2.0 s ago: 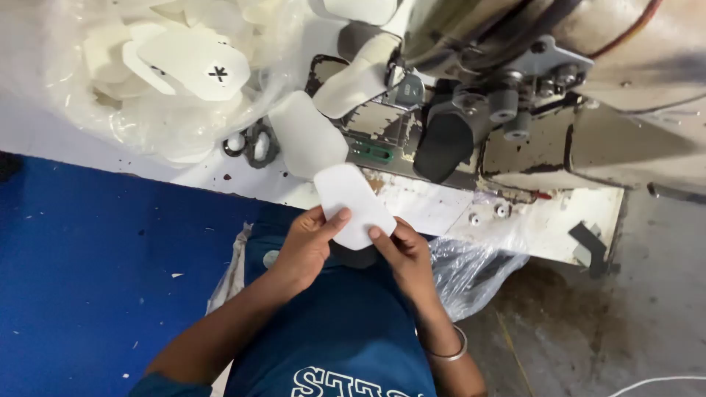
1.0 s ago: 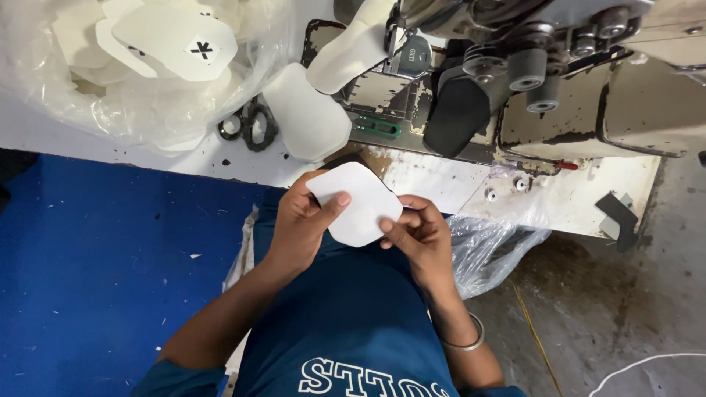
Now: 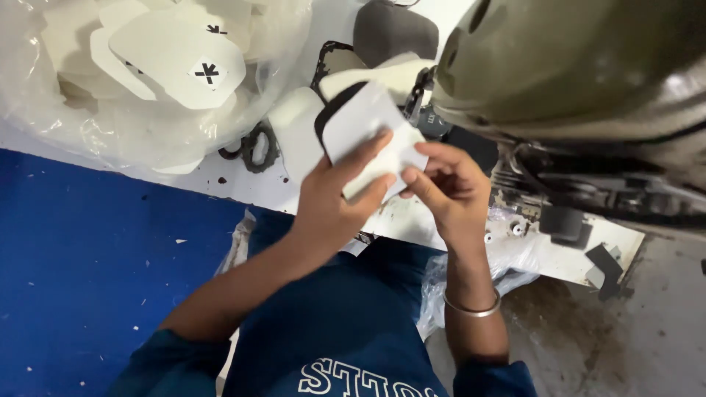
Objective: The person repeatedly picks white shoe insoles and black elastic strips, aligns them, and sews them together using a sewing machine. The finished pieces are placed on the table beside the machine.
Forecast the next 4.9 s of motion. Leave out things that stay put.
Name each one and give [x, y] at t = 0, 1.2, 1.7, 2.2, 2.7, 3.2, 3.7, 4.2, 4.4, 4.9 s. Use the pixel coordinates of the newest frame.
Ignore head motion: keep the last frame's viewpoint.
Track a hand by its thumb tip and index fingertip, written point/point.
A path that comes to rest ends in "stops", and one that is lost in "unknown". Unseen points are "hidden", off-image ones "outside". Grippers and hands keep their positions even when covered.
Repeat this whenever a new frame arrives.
white insole piece: [370, 135] [359, 66] [342, 86] [345, 69] [340, 98] [365, 83] [372, 79] stops
black elastic piece: [334, 107] hidden hidden hidden [320, 46] [324, 66] hidden hidden hidden hidden
sewn white insole piece: [386, 77] hidden hidden hidden hidden hidden [378, 0] outside stops
left hand: [391, 181]/[385, 135] [366, 119]/[381, 51] [379, 134]/[376, 90] [387, 108]/[377, 70] [381, 146]/[368, 100] [404, 147]/[393, 95] [368, 108]/[361, 81] [354, 159]/[355, 142] [368, 190]/[372, 179] [226, 77]/[176, 54]
right hand: [409, 177]/[421, 147] [452, 201]/[459, 197] [413, 201]/[422, 196] [412, 202]/[422, 198] [606, 249]/[627, 248] [667, 234]/outside [503, 178]/[510, 183] [465, 146]/[492, 145] [457, 142]/[483, 135] [466, 147]/[487, 122]

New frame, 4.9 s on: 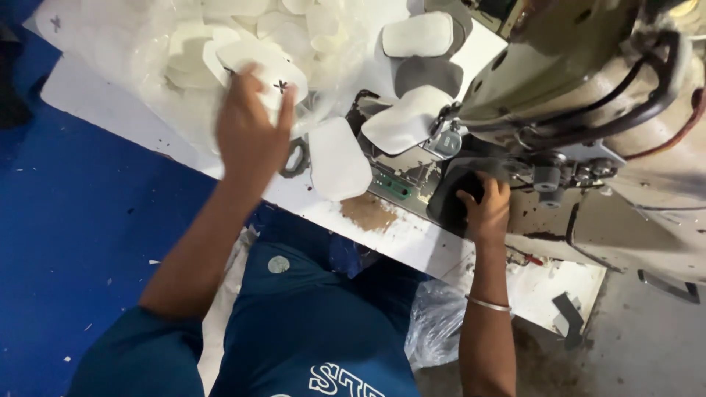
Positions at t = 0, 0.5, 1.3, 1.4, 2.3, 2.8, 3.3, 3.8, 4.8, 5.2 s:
white insole piece: [265, 68] [257, 75] [387, 267] [393, 255] [382, 241] [373, 248] [380, 244] [401, 192] [411, 115] [406, 92]
black elastic piece: [461, 193] [463, 192] [425, 252] [436, 245] [417, 225] [410, 241] [400, 202] [388, 157] hidden hidden
left hand: [295, 95]/[262, 72] [237, 73]/[220, 46] [392, 230]/[388, 249] [394, 240]/[397, 231] [379, 236]/[372, 206] [370, 240]/[370, 220] [375, 256]/[343, 197] [412, 224]/[418, 201] [399, 135]/[431, 104] [415, 141]/[420, 100]
right hand: [461, 192]/[480, 174] [460, 194]/[483, 171] [437, 266]/[411, 255] [413, 260]/[407, 254] [413, 267]/[416, 268] [402, 277]/[406, 262] [403, 279]/[401, 269] [431, 226]/[449, 206] [637, 307]/[656, 300] [432, 235]/[436, 233]

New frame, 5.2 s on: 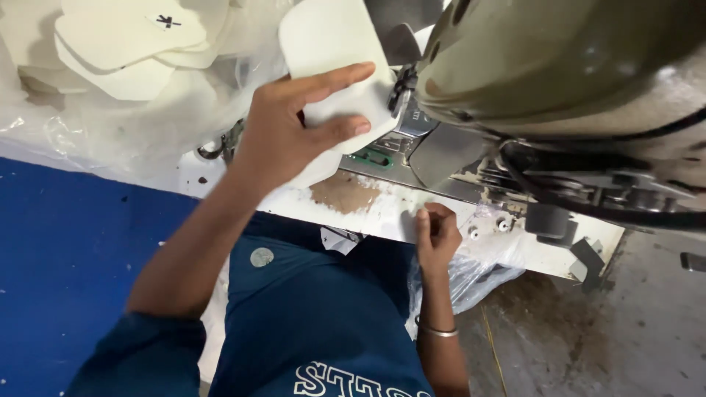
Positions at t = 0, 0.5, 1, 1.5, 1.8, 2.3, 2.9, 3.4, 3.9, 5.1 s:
white insole piece: [340, 68] [332, 91] [336, 84] [344, 110] [359, 112] [355, 73] [368, 72] stops
white insole piece: [127, 31] [127, 31] [127, 31] [127, 31] [127, 31] [127, 31] [127, 31] [84, 52] [361, 230] [355, 228]
black elastic piece: [443, 156] [443, 156] [443, 156] [443, 156] [443, 156] [443, 156] [460, 176] [407, 219] [389, 210] [372, 186]
left hand: [367, 131]/[366, 72] [368, 137]/[366, 100] [377, 122]/[368, 83] [382, 161]/[370, 112] [412, 177]/[387, 117] [353, 121]/[364, 72] [171, 68]/[114, 5] [96, 57]/[74, 34] [348, 239]/[356, 226] [346, 237]/[344, 220]
right hand: [424, 211]/[429, 206] [420, 213]/[422, 210] [424, 214]/[429, 209] [637, 222]/[693, 255] [648, 228]/[698, 258] [536, 182]/[574, 178] [468, 191]/[483, 180] [417, 234]/[422, 218] [390, 248]/[383, 234] [382, 265]/[388, 246]

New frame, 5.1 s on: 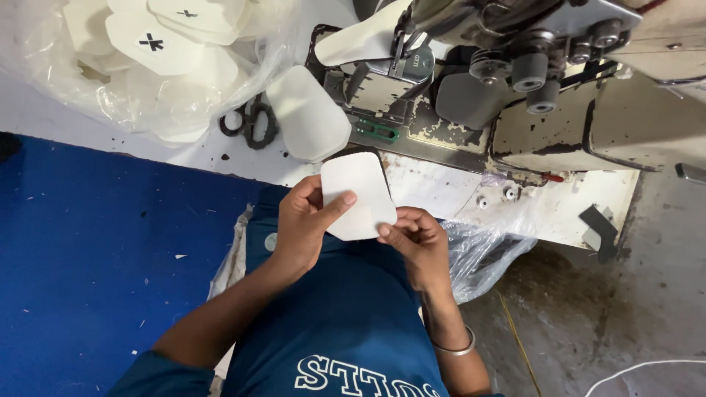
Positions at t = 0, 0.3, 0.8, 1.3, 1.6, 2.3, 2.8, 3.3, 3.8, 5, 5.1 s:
white insole piece: [357, 196] [358, 200] [357, 196] [361, 173] [353, 98] [354, 18] [349, 17] [326, 21] [333, 26] [352, 43] [356, 35]
black elastic piece: [370, 153] [368, 155] [388, 183] [351, 99] [322, 31] [335, 59] [327, 58] hidden hidden [318, 45] hidden
left hand: [349, 198]/[346, 185] [349, 202]/[346, 184] [349, 201]/[331, 167] [368, 212]/[376, 191] [373, 133]/[368, 89] [356, 74]/[375, 27] [355, 73]/outside [371, 76]/[357, 22] [377, 72]/[366, 27] [397, 111]/[382, 56] [369, 109]/[372, 70]
right hand: [385, 230]/[390, 213] [384, 233]/[394, 216] [387, 233]/[395, 215] [392, 215]/[404, 197] [398, 138]/[415, 119] [596, 156]/[645, 167] [429, 176]/[427, 175] [420, 172]/[419, 175] [417, 172]/[420, 177] [622, 167]/[670, 182] [608, 168]/[653, 182]

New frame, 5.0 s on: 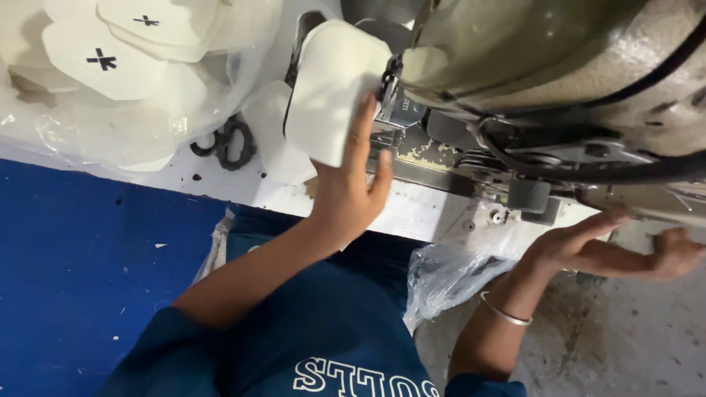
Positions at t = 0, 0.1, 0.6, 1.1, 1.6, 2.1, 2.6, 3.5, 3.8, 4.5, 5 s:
white insole piece: [334, 90] [341, 75] [344, 86] stops
stack of black elastic pieces: hidden hidden hidden hidden hidden hidden hidden hidden [442, 273] [453, 264] [445, 253]
few black elastic pieces: [450, 129] [450, 129] [446, 159] [443, 186] [439, 211] [444, 169] [524, 187] [465, 172] stops
clear plastic bag of black pieces: [447, 278] [447, 278] [447, 278] [447, 278] [447, 278] [447, 278] [447, 278] [451, 293] [451, 313] [471, 315] [464, 304]
left hand: [385, 153]/[369, 101] [355, 144]/[359, 107] [390, 47]/[395, 13] [365, 9]/outside outside [417, 205]/[416, 155] [441, 141]/[416, 107] [428, 287]/[442, 285] [399, 273]/[397, 269] [417, 282]/[417, 278] [415, 276]/[416, 272]
right hand: [616, 213]/[663, 236] [602, 212]/[646, 234] [444, 147]/[453, 136] [488, 136]/[490, 121] [483, 210]/[484, 200] [465, 169]/[464, 158] [537, 199]/[540, 185] [439, 258]/[435, 252] [440, 243]/[439, 237] [403, 222]/[416, 212] [399, 231]/[402, 229]

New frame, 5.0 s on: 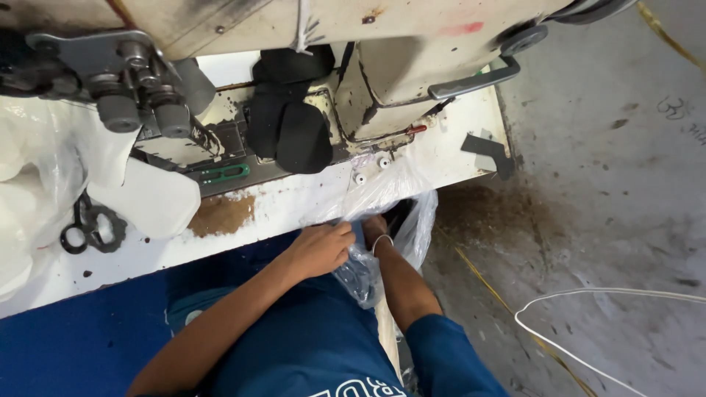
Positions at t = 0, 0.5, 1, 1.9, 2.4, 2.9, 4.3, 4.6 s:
white insole piece: outside outside outside outside outside outside [156, 281] [159, 289]
black elastic piece: hidden hidden hidden [290, 99] [367, 114] [249, 223] [220, 302] [228, 308]
stack of black elastic pieces: [395, 215] [401, 223] [320, 135] [282, 119] [288, 120] stops
clear plastic bag of black pieces: [377, 248] [367, 253] [342, 260] stops
left hand: [346, 249]/[345, 246] [337, 240]/[340, 235] [270, 195]/[266, 184] [275, 177]/[273, 159] [301, 157]/[293, 132] [238, 228]/[242, 218] [193, 277]/[187, 259] [192, 269]/[203, 255]
right hand: [361, 220]/[365, 216] [416, 232]/[440, 205] [346, 142]/[363, 111] [289, 133]/[292, 110] [389, 157]/[383, 148] [260, 240]/[268, 195] [236, 255]/[232, 250] [240, 276]/[241, 269]

